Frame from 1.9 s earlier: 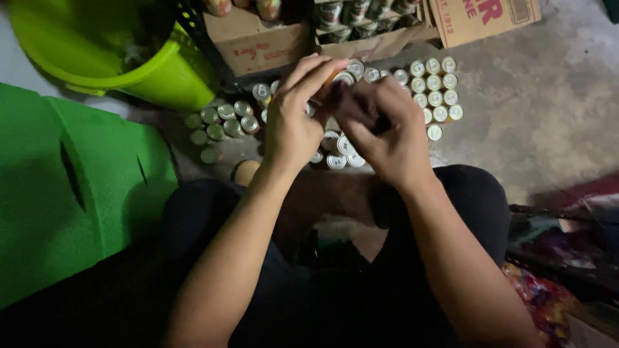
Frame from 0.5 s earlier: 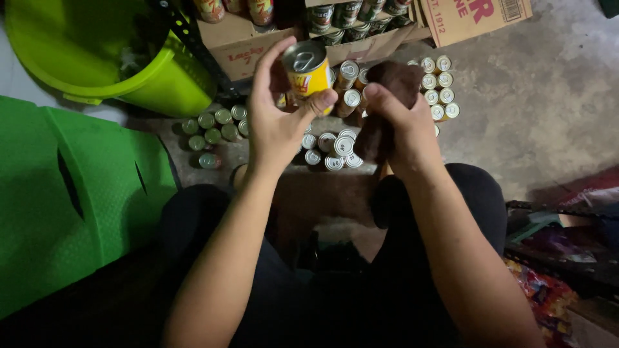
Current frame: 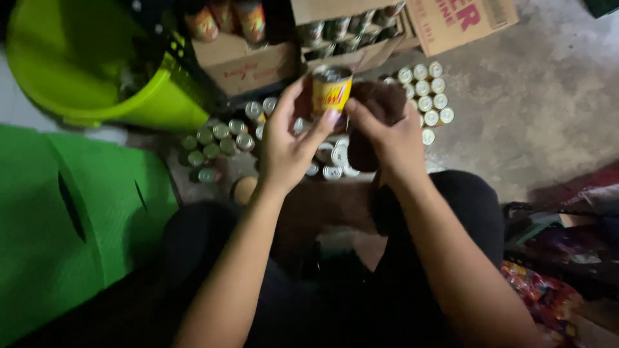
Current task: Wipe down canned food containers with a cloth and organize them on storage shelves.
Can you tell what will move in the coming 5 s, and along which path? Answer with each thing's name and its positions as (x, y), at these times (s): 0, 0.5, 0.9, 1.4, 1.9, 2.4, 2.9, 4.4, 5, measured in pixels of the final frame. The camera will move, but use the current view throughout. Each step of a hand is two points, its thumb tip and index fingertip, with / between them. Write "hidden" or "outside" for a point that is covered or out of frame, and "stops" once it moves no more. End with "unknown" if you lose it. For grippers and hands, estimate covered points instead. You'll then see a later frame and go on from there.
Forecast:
dark brown cloth: (375, 118) (435, 69) outside outside (535, 34) (448, 74) (381, 100) (306, 151) (310, 127)
yellow-labelled food can: (331, 91) (376, 1) outside outside outside hidden hidden hidden hidden
yellow-labelled food can: (311, 169) (311, 169) (311, 169) (311, 169) (311, 169) (311, 169) (311, 169) (300, 117) (300, 140)
left hand: (336, 116)/(312, 79) (391, 32)/outside outside outside outside (280, 43)/(277, 34) (275, 179)/(267, 184) (274, 101)/(311, 107) (281, 113)/(306, 112)
right hand: (333, 98)/(356, 88) (391, 70)/(421, 39) outside outside (527, 15)/outside (517, 27)/(471, 26) (397, 89)/(390, 80) (281, 166)/(294, 140) (307, 125)/(310, 118)

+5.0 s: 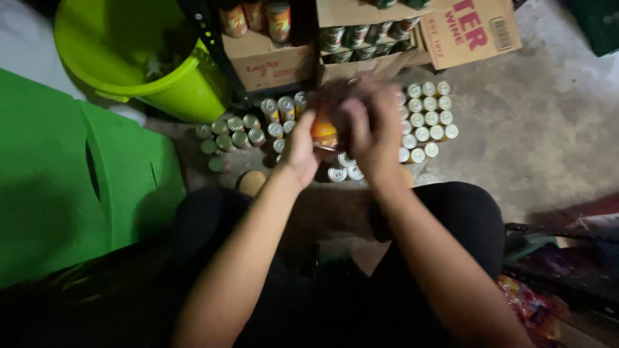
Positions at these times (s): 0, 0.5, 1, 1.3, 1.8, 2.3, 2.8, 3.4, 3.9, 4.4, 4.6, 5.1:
dark brown cloth: (346, 104) (361, 104) (335, 137) (363, 108) (366, 115) (350, 129) (338, 139) (358, 125) (360, 127) (354, 132) (360, 119) (349, 135)
yellow-labelled food can: (326, 128) (333, 129) (330, 118) (333, 132) (321, 115) (306, 110) (302, 113) (324, 106) (334, 109) (337, 117) (337, 113) (331, 111)
left hand: (312, 102)/(332, 106) (316, 100)/(338, 106) (302, 99)/(336, 113) (315, 105)/(338, 116) (286, 88)/(326, 102) (308, 79)/(309, 96) (310, 90)/(305, 110) (336, 124)/(336, 88) (324, 121)/(342, 86) (324, 134)/(351, 103) (323, 125)/(348, 93) (323, 119)/(342, 94)
right hand: (345, 102)/(347, 98) (353, 93)/(359, 87) (322, 141)/(333, 139) (359, 105)/(368, 100) (374, 96)/(368, 99) (334, 135)/(354, 132) (322, 147)/(340, 142) (338, 131)/(353, 105) (345, 132)/(354, 117) (347, 146)/(340, 125) (350, 128)/(359, 113) (331, 146)/(331, 125)

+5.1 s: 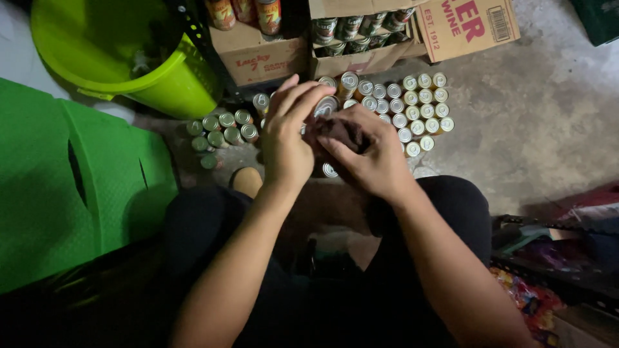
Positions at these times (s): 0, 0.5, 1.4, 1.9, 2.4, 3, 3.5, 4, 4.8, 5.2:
dark brown cloth: (343, 133) (398, 104) (369, 128) (380, 125) (448, 62) outside outside (421, 85) (376, 61) (371, 67)
yellow-labelled food can: (323, 109) (309, 105) (320, 109) (340, 101) outside outside outside hidden hidden hidden
left hand: (316, 116)/(335, 91) (326, 122)/(315, 81) (302, 94)/(327, 83) (352, 126)/(333, 91) outside outside outside (299, 18)/outside (277, 178)/(260, 168) (267, 166)/(260, 171)
right hand: (325, 145)/(324, 123) (413, 82)/(408, 77) (344, 120)/(354, 105) (343, 125)/(358, 101) (423, 58)/(439, 21) outside outside (444, 53)/(436, 52) (404, 39)/(376, 29) (410, 33)/(372, 32)

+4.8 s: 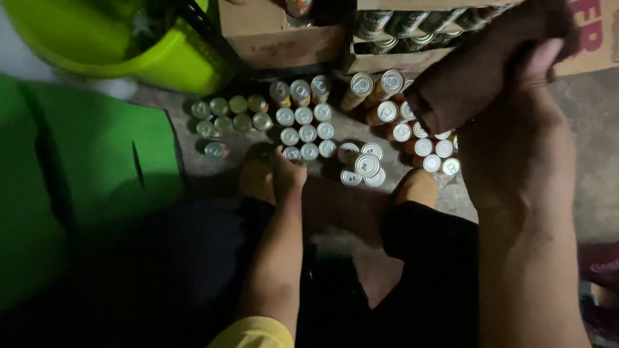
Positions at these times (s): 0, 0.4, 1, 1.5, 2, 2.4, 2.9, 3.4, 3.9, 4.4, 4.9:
dark brown cloth: (484, 70) (474, 76) (499, 110) (415, 104) (381, 76) (384, 74) (375, 97) (336, 133) (340, 110) (395, 90) (381, 101)
yellow-labelled food can: (291, 154) (286, 157) (278, 55) (363, 95) (338, 112) (342, 105) (342, 113) (339, 98) (331, 98) (331, 102) (325, 78)
left hand: (298, 162)/(282, 149) (290, 150)/(282, 154) (245, 31)/(275, 13) (343, 55)/(387, 60) (324, 79)/(355, 80) (321, 71)/(350, 56) (328, 87)/(348, 73) (312, 63)/(350, 74) (308, 58)/(349, 76) (296, 53)/(349, 73) (307, 55)/(339, 62)
right hand: (552, 49)/(490, 20) (562, 40)/(483, 24) (537, 94)/(505, 83) (432, 88)/(439, 63) (371, 82)/(387, 52) (377, 74)/(385, 65) (368, 108)/(379, 99) (325, 143)/(339, 129) (333, 124)/(349, 108) (402, 72)/(414, 51) (361, 110)/(374, 94)

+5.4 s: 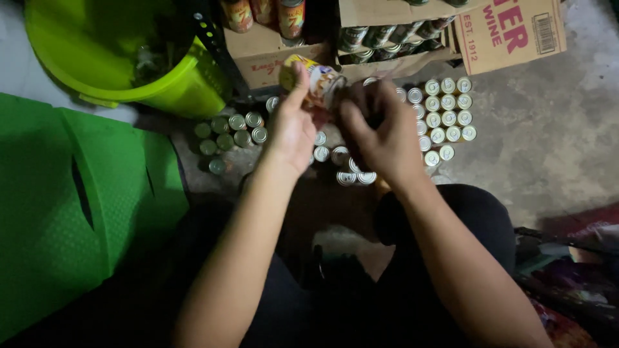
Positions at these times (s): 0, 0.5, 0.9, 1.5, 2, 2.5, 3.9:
dark brown cloth: (360, 108) (358, 101) (370, 100) (375, 97) (352, 114) (378, 109) (389, 114)
yellow-labelled food can: (313, 81) (328, 78) (330, 96) (329, 102) (332, 93) (325, 82) (344, 77)
left hand: (297, 72)/(323, 70) (322, 109)/(334, 57) (318, 113)/(347, 67) (323, 113)/(347, 69) (324, 112)/(343, 69) (341, 79)/(321, 57) (355, 85)/(339, 46)
right hand: (348, 107)/(361, 106) (348, 116)/(359, 90) (356, 97)/(368, 89) (356, 103)/(368, 90) (336, 127)/(344, 110) (389, 73)/(375, 77) (384, 75)/(377, 90)

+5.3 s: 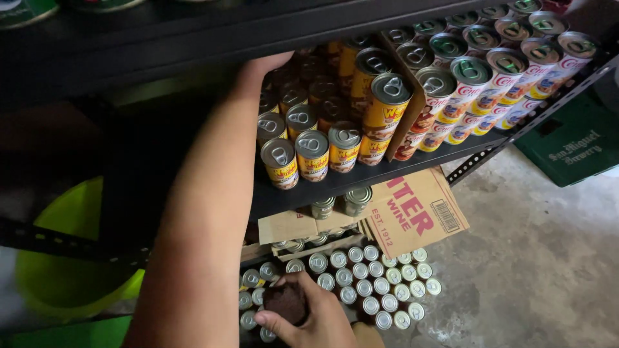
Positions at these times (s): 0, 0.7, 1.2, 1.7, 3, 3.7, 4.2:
dark brown cloth: (286, 302) (293, 296) (333, 285) (331, 265) (219, 328) (215, 346) (230, 317)
yellow-labelled food can: (261, 341) (261, 341) (261, 341) hidden outside outside outside
right hand: (261, 318)/(278, 290) (271, 305)/(282, 286) (349, 289)/(339, 283) (341, 271)/(331, 252) (200, 334)/(213, 318) outside/(213, 343) (219, 327)/(228, 311)

